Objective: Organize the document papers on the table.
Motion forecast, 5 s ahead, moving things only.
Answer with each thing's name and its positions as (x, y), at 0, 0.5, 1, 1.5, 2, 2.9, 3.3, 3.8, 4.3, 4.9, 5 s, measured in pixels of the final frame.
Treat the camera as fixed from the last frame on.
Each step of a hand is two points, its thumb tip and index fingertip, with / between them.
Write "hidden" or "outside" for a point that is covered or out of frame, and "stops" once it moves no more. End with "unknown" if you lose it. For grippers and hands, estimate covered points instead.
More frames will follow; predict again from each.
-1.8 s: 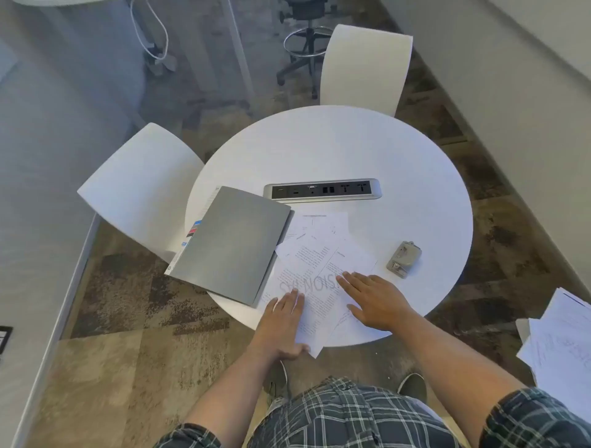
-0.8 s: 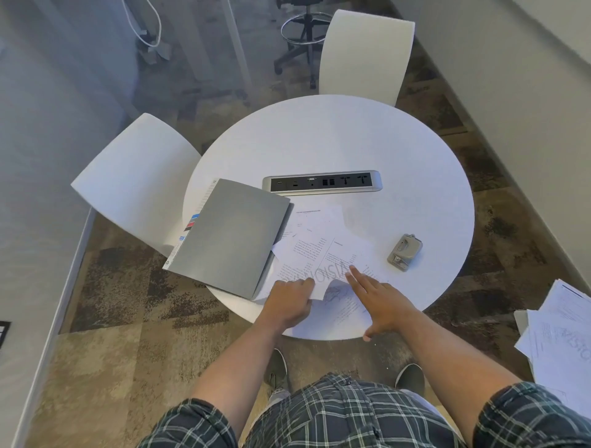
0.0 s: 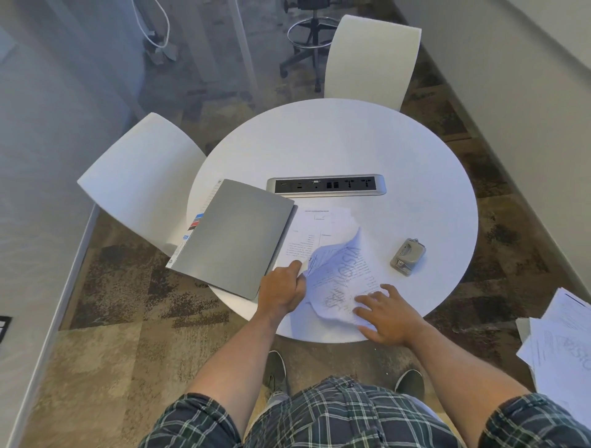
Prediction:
stack of printed white papers: (340, 279) (340, 258) (350, 231) (339, 255) (334, 235) (312, 267) (313, 250) (331, 247) (320, 256) (323, 274) (323, 271)
left hand: (298, 270)/(295, 272) (294, 257)/(294, 259) (313, 273)/(316, 271) (320, 270)/(322, 269) (260, 231)/(266, 245) (281, 270)/(281, 259) (296, 246)/(297, 235) (298, 246)/(300, 236) (295, 258)/(291, 249) (293, 281)/(289, 277) (293, 281)/(288, 278)
right hand: (365, 331)/(368, 321) (381, 259)/(383, 265) (358, 237)/(356, 238) (329, 284)/(324, 262) (369, 238)/(366, 233) (355, 277)/(350, 259) (358, 245)/(368, 243) (367, 237)/(358, 243) (354, 250)/(354, 259) (352, 268)/(357, 277) (349, 266)/(353, 277)

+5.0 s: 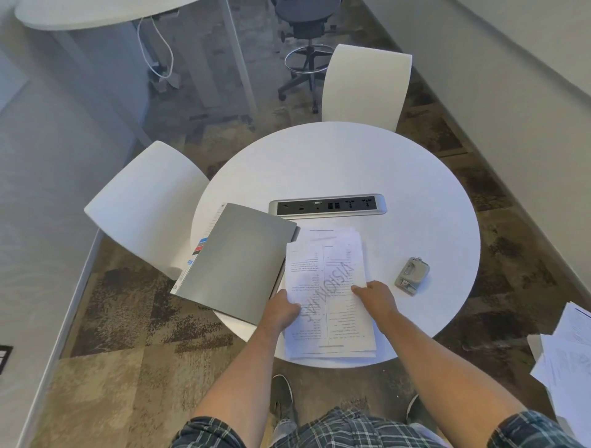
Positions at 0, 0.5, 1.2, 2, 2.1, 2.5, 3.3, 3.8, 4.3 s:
stack of printed white papers: (328, 294) (323, 294) (319, 293) (317, 297) (316, 296) (316, 295) (318, 296) (317, 291) (323, 283)
left hand: (297, 305)/(292, 301) (294, 304)/(293, 300) (287, 302)/(289, 299) stops
right hand: (353, 288)/(358, 299) (363, 271)/(340, 294) (365, 297)/(365, 295) (345, 284)/(356, 283) (344, 282)/(355, 284) (333, 276)/(339, 280) (347, 290)/(339, 283) (359, 313)/(349, 300) (394, 277)/(388, 265)

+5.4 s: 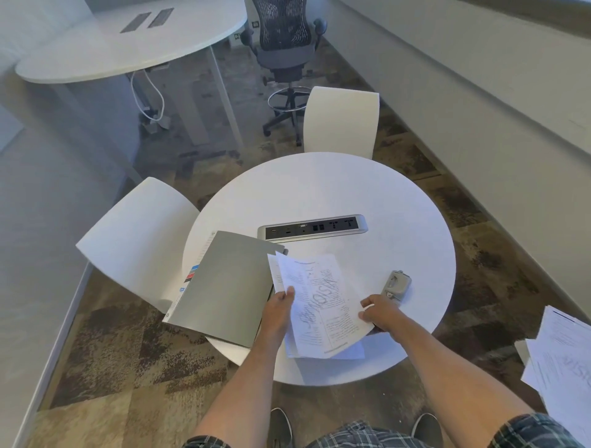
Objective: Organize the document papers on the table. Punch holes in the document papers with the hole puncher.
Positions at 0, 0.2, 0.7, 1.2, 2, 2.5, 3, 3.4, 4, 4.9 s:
stack of printed white papers: (321, 303) (322, 301) (326, 285) (329, 282) (332, 281) (331, 283) (332, 300) (330, 310) stops
left hand: (293, 291)/(299, 298) (297, 304)/(300, 295) (309, 299)/(299, 270) (307, 283)/(306, 279) (314, 301)/(311, 284) (310, 290)/(308, 284) (301, 304)/(302, 309) (293, 320)/(300, 318) (295, 315)/(295, 318) (296, 316)/(294, 318)
right hand: (364, 317)/(363, 310) (362, 322)/(364, 318) (346, 288)/(347, 290) (351, 277)/(352, 269) (349, 296)/(351, 279) (353, 280)/(353, 273) (362, 292)/(359, 294) (369, 307)/(367, 312) (374, 302)/(370, 299) (398, 290)/(394, 276)

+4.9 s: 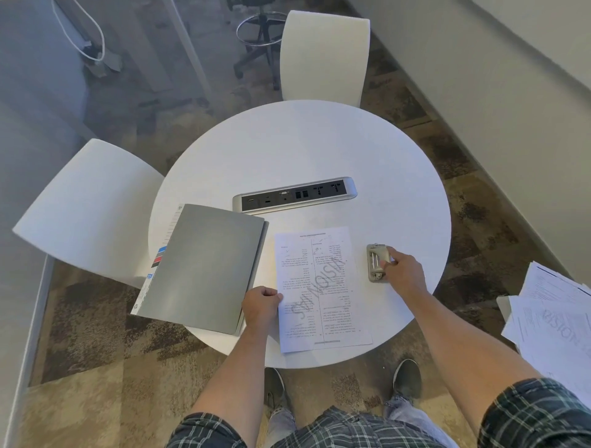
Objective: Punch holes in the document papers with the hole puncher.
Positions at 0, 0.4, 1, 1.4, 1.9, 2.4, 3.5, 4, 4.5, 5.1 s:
stack of printed white papers: (319, 288) (320, 282) (319, 280) (319, 279) (316, 280) (317, 280) (322, 277) (320, 277) (323, 277) (321, 282)
grey metal hole puncher: (379, 262) (370, 267) (368, 270) stops
right hand: (390, 265)/(386, 248) (379, 266)/(373, 256) (375, 267)/(371, 256) (374, 268)/(368, 262) (374, 269)/(368, 263) (374, 269)/(370, 263) (372, 269)/(368, 260) (373, 269)/(368, 259) (373, 267)/(369, 253) (374, 268)/(370, 254)

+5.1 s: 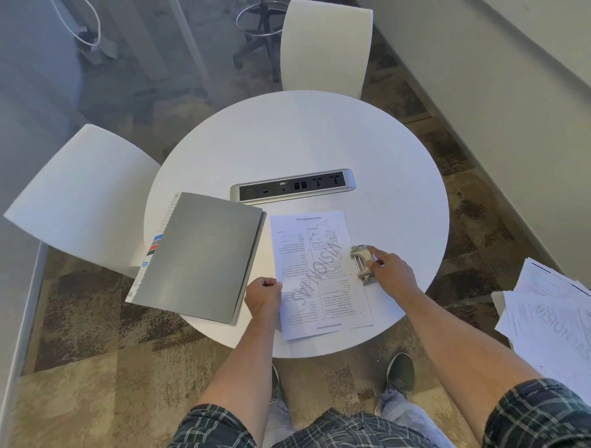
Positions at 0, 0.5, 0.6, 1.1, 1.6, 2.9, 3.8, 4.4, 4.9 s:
left hand: (279, 286)/(279, 286) (278, 285)/(280, 285) (278, 286)/(279, 285) (284, 280)/(280, 285) (294, 294)/(287, 290) (298, 295)/(293, 290) (297, 301)/(292, 297) (300, 301)/(296, 295) (303, 301)/(296, 295)
right hand: (371, 260)/(368, 246) (372, 259)/(368, 245) (372, 259)/(369, 245) (368, 268)/(379, 257) (370, 291)/(379, 279) (367, 285)/(383, 279) (373, 288)/(373, 270) (371, 267)/(371, 267) (372, 277)/(369, 281)

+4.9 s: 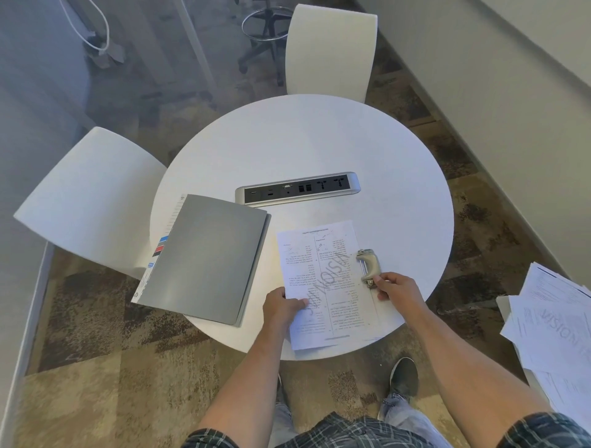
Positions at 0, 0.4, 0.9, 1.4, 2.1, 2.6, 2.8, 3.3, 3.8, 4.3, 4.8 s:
left hand: (307, 303)/(300, 297) (301, 297)/(293, 295) (304, 296)/(298, 292) (309, 301)/(300, 296) (304, 298)/(297, 294) (300, 295)/(293, 289) (299, 295)/(292, 288) (300, 297)/(293, 290) (299, 295)/(292, 289) (301, 296)/(294, 291) (291, 284)/(292, 293)
right hand: (376, 280)/(373, 284) (371, 295)/(374, 280) (370, 291)/(374, 279) (371, 289)/(379, 280) (370, 267)/(370, 283) (368, 266)/(369, 284) (368, 267)/(370, 284) (366, 270)/(368, 287) (367, 274)/(371, 293) (366, 274)/(371, 290) (374, 266)/(373, 280)

